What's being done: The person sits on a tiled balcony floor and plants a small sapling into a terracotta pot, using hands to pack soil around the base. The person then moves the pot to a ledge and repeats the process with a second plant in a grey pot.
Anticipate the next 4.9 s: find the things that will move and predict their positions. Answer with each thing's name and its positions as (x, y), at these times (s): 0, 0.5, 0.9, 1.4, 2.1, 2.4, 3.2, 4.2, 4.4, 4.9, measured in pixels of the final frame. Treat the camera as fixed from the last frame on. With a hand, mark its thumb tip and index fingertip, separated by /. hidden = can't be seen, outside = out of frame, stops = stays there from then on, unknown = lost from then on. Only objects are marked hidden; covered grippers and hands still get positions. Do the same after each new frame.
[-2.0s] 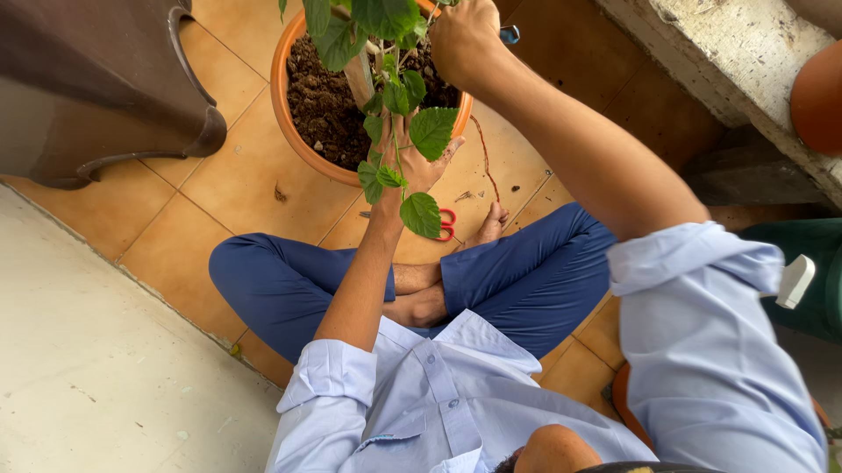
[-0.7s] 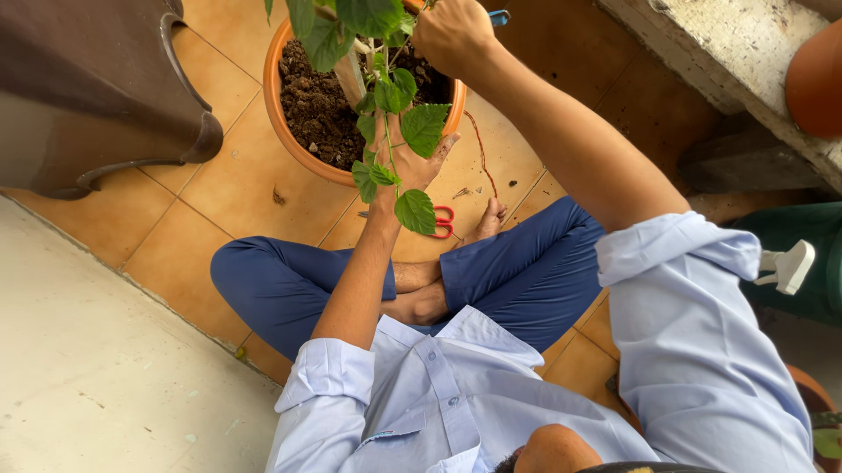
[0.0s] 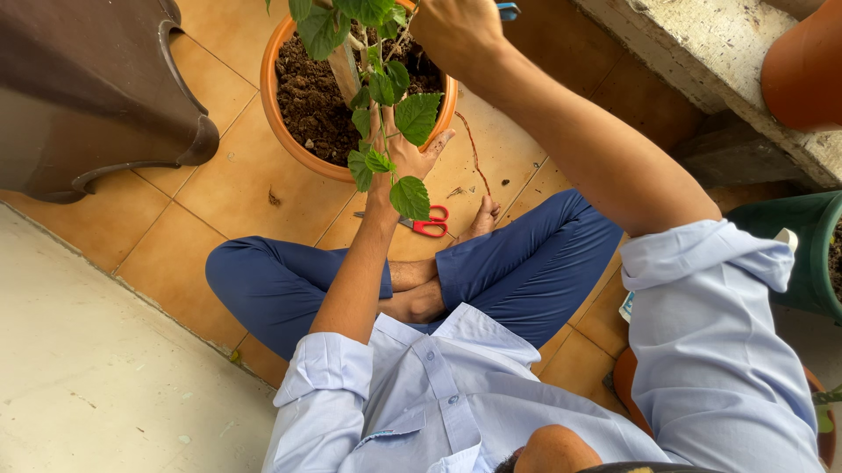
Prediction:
blue-handled garden knife: (484, 14) (455, 50) (498, 71) (514, 15) (505, 87) (507, 74) (477, 96) (462, 102) (457, 107) (470, 104)
left hand: (453, 133)/(419, 103) (444, 143)/(398, 86) (422, 173)/(404, 92) (414, 190)/(401, 109) (428, 188)/(399, 112) (425, 193)/(400, 118) (409, 189)/(396, 121) (406, 117)/(415, 90) (405, 110)/(416, 94) (368, 121)/(375, 105)
right hand: (448, 31)/(451, 32) (429, 53)/(437, 56) (447, 71)/(457, 78) (480, 30)/(490, 35) (441, 89)/(466, 93) (455, 87)/(470, 76) (418, 90)/(441, 95) (437, 94)/(460, 107) (439, 100)/(456, 110) (470, 97)/(484, 122)

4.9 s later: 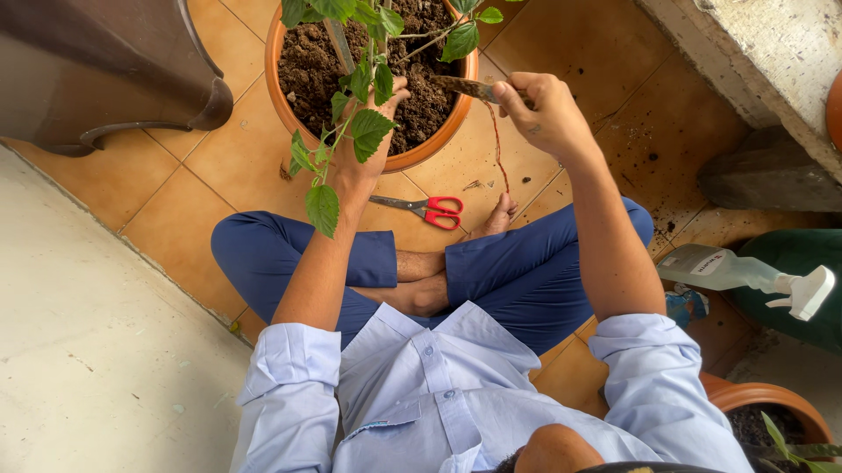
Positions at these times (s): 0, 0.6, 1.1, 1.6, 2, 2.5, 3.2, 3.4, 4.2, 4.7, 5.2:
blue-handled garden knife: (495, 93) (518, 137) (507, 142) (487, 151) stops
left hand: (395, 98)/(403, 82) (434, 115)/(427, 78) (418, 92)/(414, 83) (410, 107)/(414, 72) (430, 125)/(431, 96) (418, 115)/(412, 96) (396, 129)/(385, 82) (382, 117)/(386, 90) (380, 113)/(380, 87) (409, 109)/(404, 83) (410, 111)/(397, 85)
right hand: (496, 86)/(506, 113) (506, 132)/(514, 145) (428, 119)/(444, 63) (436, 106)/(443, 76) (459, 55)/(440, 54) (432, 89)/(421, 71) (431, 64)/(437, 59) (434, 73)/(429, 65) (438, 54)/(447, 67) (432, 59)/(448, 66) (429, 129)/(434, 68)

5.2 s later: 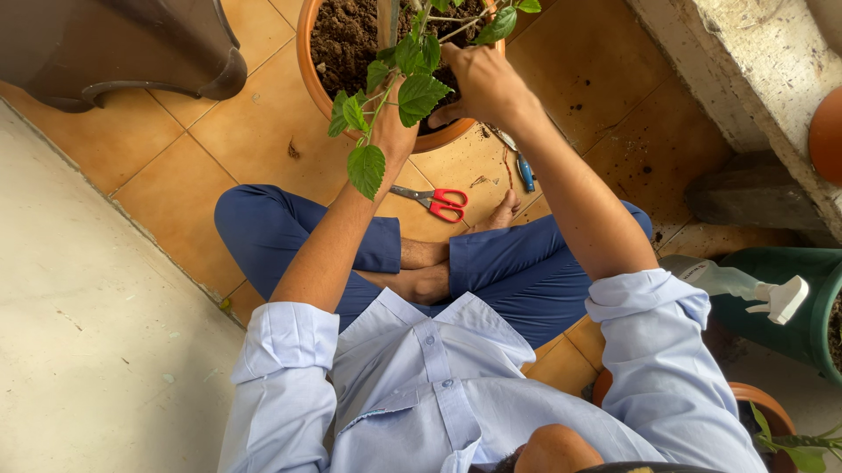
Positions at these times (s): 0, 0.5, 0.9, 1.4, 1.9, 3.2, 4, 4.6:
left hand: (420, 102)/(409, 73) (393, 115)/(395, 84) (394, 108)/(392, 76) (381, 102)/(390, 74) (384, 103)/(393, 78) (379, 98)/(384, 80) (380, 93)/(384, 109) (381, 89)/(379, 93)
right hand: (439, 122)/(450, 60) (459, 61)/(449, 65) (446, 68)/(443, 51) (454, 68)/(429, 56) (462, 59)/(437, 39) (435, 74)/(435, 63) (433, 81)/(431, 71) (428, 74)/(425, 62)

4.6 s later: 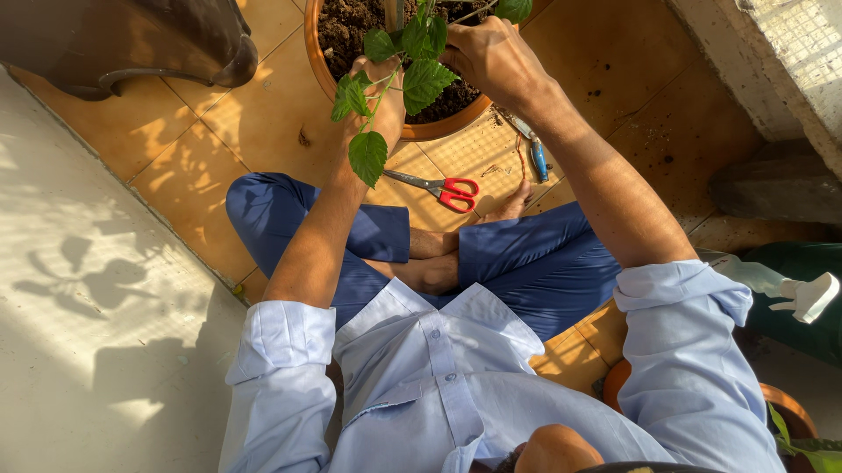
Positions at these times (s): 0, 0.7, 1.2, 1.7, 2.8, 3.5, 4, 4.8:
terracotta pot with leafy sapling: (410, 37) (410, 37) (410, 37) (410, 37) (410, 37) (409, 29) (412, 33) (432, 47)
left hand: (392, 74)/(391, 77) (394, 80)/(392, 85) (390, 92)/(390, 98) (382, 82)/(391, 92) (384, 87)/(391, 97) (399, 139)/(388, 110) (451, 138)/(437, 127) (370, 73)/(369, 50)
right hand: (440, 57)/(438, 44) (463, 68)/(470, 84) (446, 51)/(438, 41) (458, 43)/(432, 29) (446, 45)/(444, 45) (437, 51)/(471, 56) (473, 45)/(467, 39) (413, 100)/(395, 66)

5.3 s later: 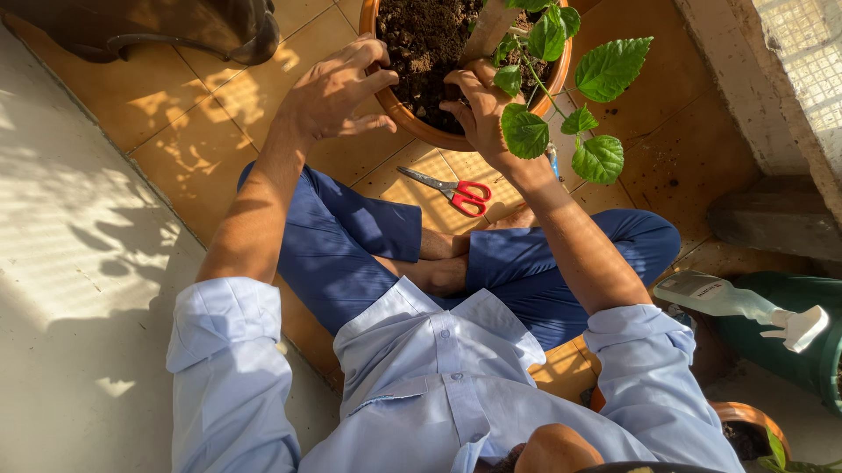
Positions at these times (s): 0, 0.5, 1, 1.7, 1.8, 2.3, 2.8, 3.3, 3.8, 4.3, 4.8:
terracotta pot with leafy sapling: (466, 46) (462, 55) (449, 59) stops
left hand: (393, 129)/(392, 75) (425, 160)/(409, 125) (472, 165)/(451, 136) (439, 100)/(454, 88) (437, 94)/(451, 83) (429, 72)/(429, 55) (445, 107)/(451, 72) (446, 105)/(452, 74) (448, 103)/(451, 71) (463, 116)/(451, 66) (444, 52)/(436, 51)
right hand: (446, 106)/(450, 76) (497, 92)/(504, 83) (501, 76)/(521, 66) (463, 117)/(476, 97) (470, 118)/(481, 94) (461, 125)/(482, 87) (490, 95)/(509, 66) (495, 90)/(496, 84) (486, 80)/(502, 75) (490, 92)/(512, 60) (505, 67)/(510, 63)

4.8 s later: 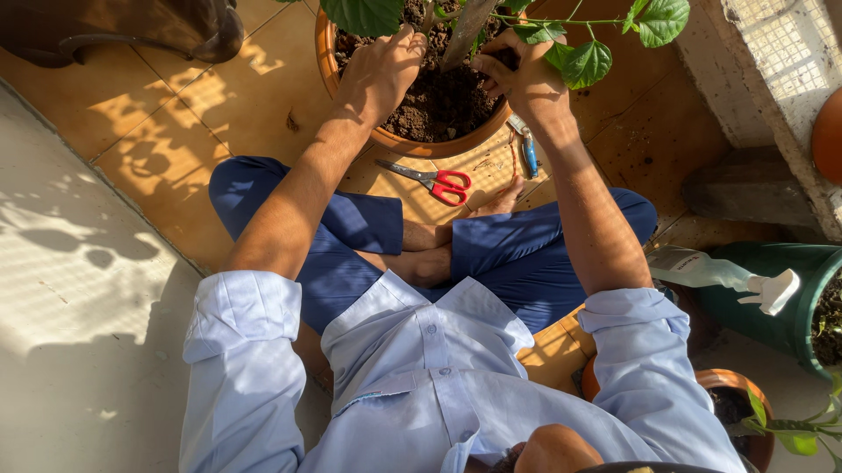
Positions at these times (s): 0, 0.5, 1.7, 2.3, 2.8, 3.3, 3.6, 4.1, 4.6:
left hand: (414, 44)/(407, 43) (397, 42)/(390, 44) (407, 68)/(367, 22) (408, 45)/outside (401, 44)/outside (400, 57)/outside (402, 43)/outside (391, 39)/outside (404, 63)/(402, 21)
right hand: (477, 57)/(483, 53) (489, 61)/(489, 43) (472, 75)/(480, 54) (409, 58)/(408, 19) (407, 52)/(420, 46) (417, 61)/(414, 36) (426, 81)/(430, 72) (431, 80)/(433, 77) (429, 83)/(432, 79)

